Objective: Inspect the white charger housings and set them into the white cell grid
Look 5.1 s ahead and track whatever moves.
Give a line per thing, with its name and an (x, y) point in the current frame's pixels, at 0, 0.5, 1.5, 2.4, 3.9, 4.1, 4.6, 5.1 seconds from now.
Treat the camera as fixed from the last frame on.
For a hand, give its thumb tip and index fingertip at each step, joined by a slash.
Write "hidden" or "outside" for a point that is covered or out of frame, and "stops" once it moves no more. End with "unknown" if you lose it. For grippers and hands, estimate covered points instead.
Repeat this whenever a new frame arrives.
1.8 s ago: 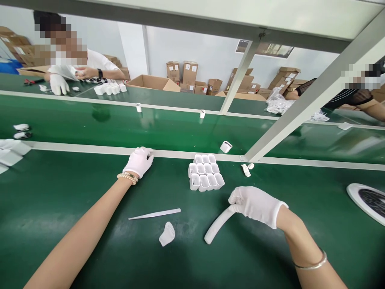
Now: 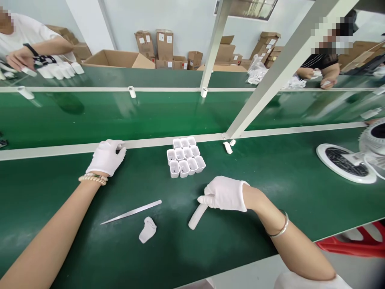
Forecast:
white putty roll: (199, 213) (202, 215) (199, 212) (201, 217) hidden hidden hidden (206, 191)
white charger housing: (174, 169) (174, 169) (174, 169) (174, 169) (166, 178) (166, 178) (137, 164) (52, 162)
white and black charger circuit module: (2, 144) (2, 144) (2, 144) (2, 144) (2, 144) (2, 144) (111, 121) (124, 154)
left hand: (123, 149)/(124, 145) (123, 149)/(124, 146) (124, 150)/(125, 146) (127, 149)/(130, 146) (181, 187)/(182, 177) (183, 187)/(182, 179) (166, 170)/(164, 158) (138, 165)/(141, 144)
right hand: (199, 201)/(219, 207) (198, 205)/(219, 213) (197, 200)/(216, 205) (196, 206)/(217, 211) (135, 154)/(141, 150) (123, 146)/(130, 141) (131, 128)/(142, 122) (147, 167)/(148, 145)

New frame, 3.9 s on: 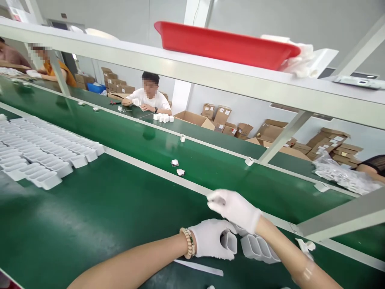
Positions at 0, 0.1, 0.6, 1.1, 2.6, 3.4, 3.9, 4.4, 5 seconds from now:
white charger housing: (229, 242) (230, 241) (225, 215) (232, 208) (237, 214) (248, 188) (308, 211) outside outside
white charger housing: (234, 219) (234, 219) (234, 219) (234, 219) (234, 219) (234, 219) (228, 216) (208, 206) (242, 216)
white and black charger circuit module: (180, 172) (180, 172) (222, 174) (278, 220) hidden hidden hidden hidden hidden
white and black charger circuit module: (174, 162) (174, 162) (174, 162) (174, 162) (174, 162) (174, 162) (174, 162) (174, 162) (245, 206)
left hand: (234, 264)/(234, 249) (235, 264)/(235, 252) (228, 231)/(227, 216) (216, 214)/(228, 198) (214, 214)/(228, 214) (214, 216)/(217, 191) (227, 229)/(224, 217) (206, 217)/(205, 206) (213, 211)/(223, 199)
right hand: (199, 196)/(202, 194) (186, 182)/(191, 180) (210, 176)/(214, 172) (237, 225)/(233, 202) unknown

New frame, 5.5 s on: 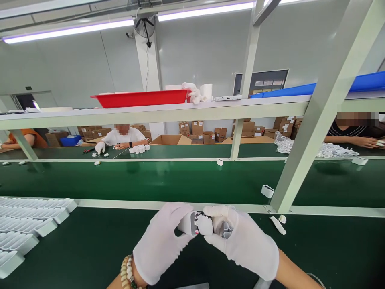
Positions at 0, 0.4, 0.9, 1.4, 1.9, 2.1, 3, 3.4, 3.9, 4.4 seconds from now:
white putty roll: (262, 283) (262, 283) (262, 283) (262, 283) outside outside outside outside outside outside
white charger housing: (188, 224) (189, 225) (190, 226) (184, 206) (194, 193) stops
white and black charger circuit module: (204, 214) (201, 220) (198, 226) hidden hidden hidden hidden hidden hidden hidden
left hand: (187, 230)/(193, 218) (185, 233)/(195, 226) (190, 234)/(196, 224) (180, 211)/(177, 202) (169, 199)/(163, 189) (163, 204)/(159, 194) (167, 205)/(166, 195) stops

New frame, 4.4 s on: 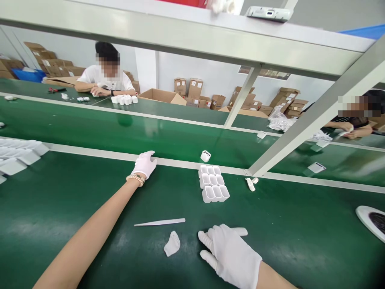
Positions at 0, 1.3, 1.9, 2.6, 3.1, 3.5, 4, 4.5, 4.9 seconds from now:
white putty roll: (227, 232) (228, 232) (229, 230) (229, 232) (229, 231) (230, 234) (221, 224) (227, 230) (228, 225)
right hand: (203, 254)/(206, 237) (207, 246)/(201, 243) (201, 260)/(204, 229) (199, 258)/(205, 231) (201, 256)/(207, 230) (205, 260)/(210, 234) (224, 242)/(220, 217) (204, 255)/(202, 231) (197, 245)/(199, 223)

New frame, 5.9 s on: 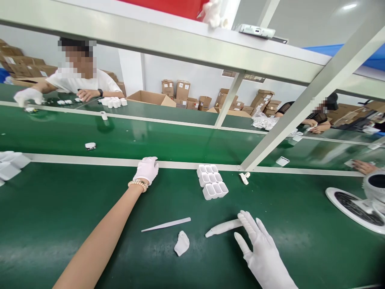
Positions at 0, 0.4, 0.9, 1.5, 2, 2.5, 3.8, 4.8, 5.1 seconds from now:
white putty roll: (226, 226) (227, 226) (228, 224) (229, 229) (231, 227) (231, 226) (229, 223) (229, 220) (229, 219)
white charger housing: (209, 192) (209, 192) (209, 192) (209, 192) (209, 192) (209, 192) (209, 192) (200, 192) (185, 183)
left hand: (157, 164)/(156, 159) (157, 165)/(156, 159) (157, 165)/(157, 159) (157, 164)/(157, 159) (157, 164)/(157, 159) (157, 164)/(157, 159) (151, 161)/(153, 157) (195, 201)/(189, 205) (184, 190)/(179, 192)
right hand: (240, 235)/(240, 214) (214, 243)/(209, 225) (211, 242)/(210, 224) (215, 252)/(210, 231) (214, 245)/(209, 231) (218, 242)/(213, 234) (216, 238)/(201, 232) unknown

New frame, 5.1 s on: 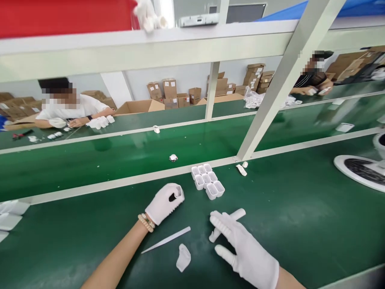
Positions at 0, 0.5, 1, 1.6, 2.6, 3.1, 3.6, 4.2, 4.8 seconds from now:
white putty roll: (228, 222) (225, 214) (222, 213) (227, 226) stops
white charger housing: (178, 193) (175, 188) (173, 189) (173, 188) (170, 186) (162, 199) (162, 201) (168, 201) (162, 189)
white and black charger circuit module: (173, 157) (173, 157) (173, 157) (173, 157) (187, 152) (174, 197) (175, 198) (175, 198) (162, 190)
left hand: (183, 198)/(178, 201) (182, 192)/(179, 192) (181, 191)/(180, 191) (181, 191)/(178, 187) (177, 190)/(176, 178) (167, 200)/(171, 186) (165, 202)/(172, 188) (169, 206)/(170, 190) (161, 195)/(159, 179)
right hand: (220, 246)/(210, 220) (217, 246)/(207, 226) (216, 240)/(205, 222) (214, 163)/(212, 158) (191, 152)/(192, 148) (182, 202)/(185, 199) unknown

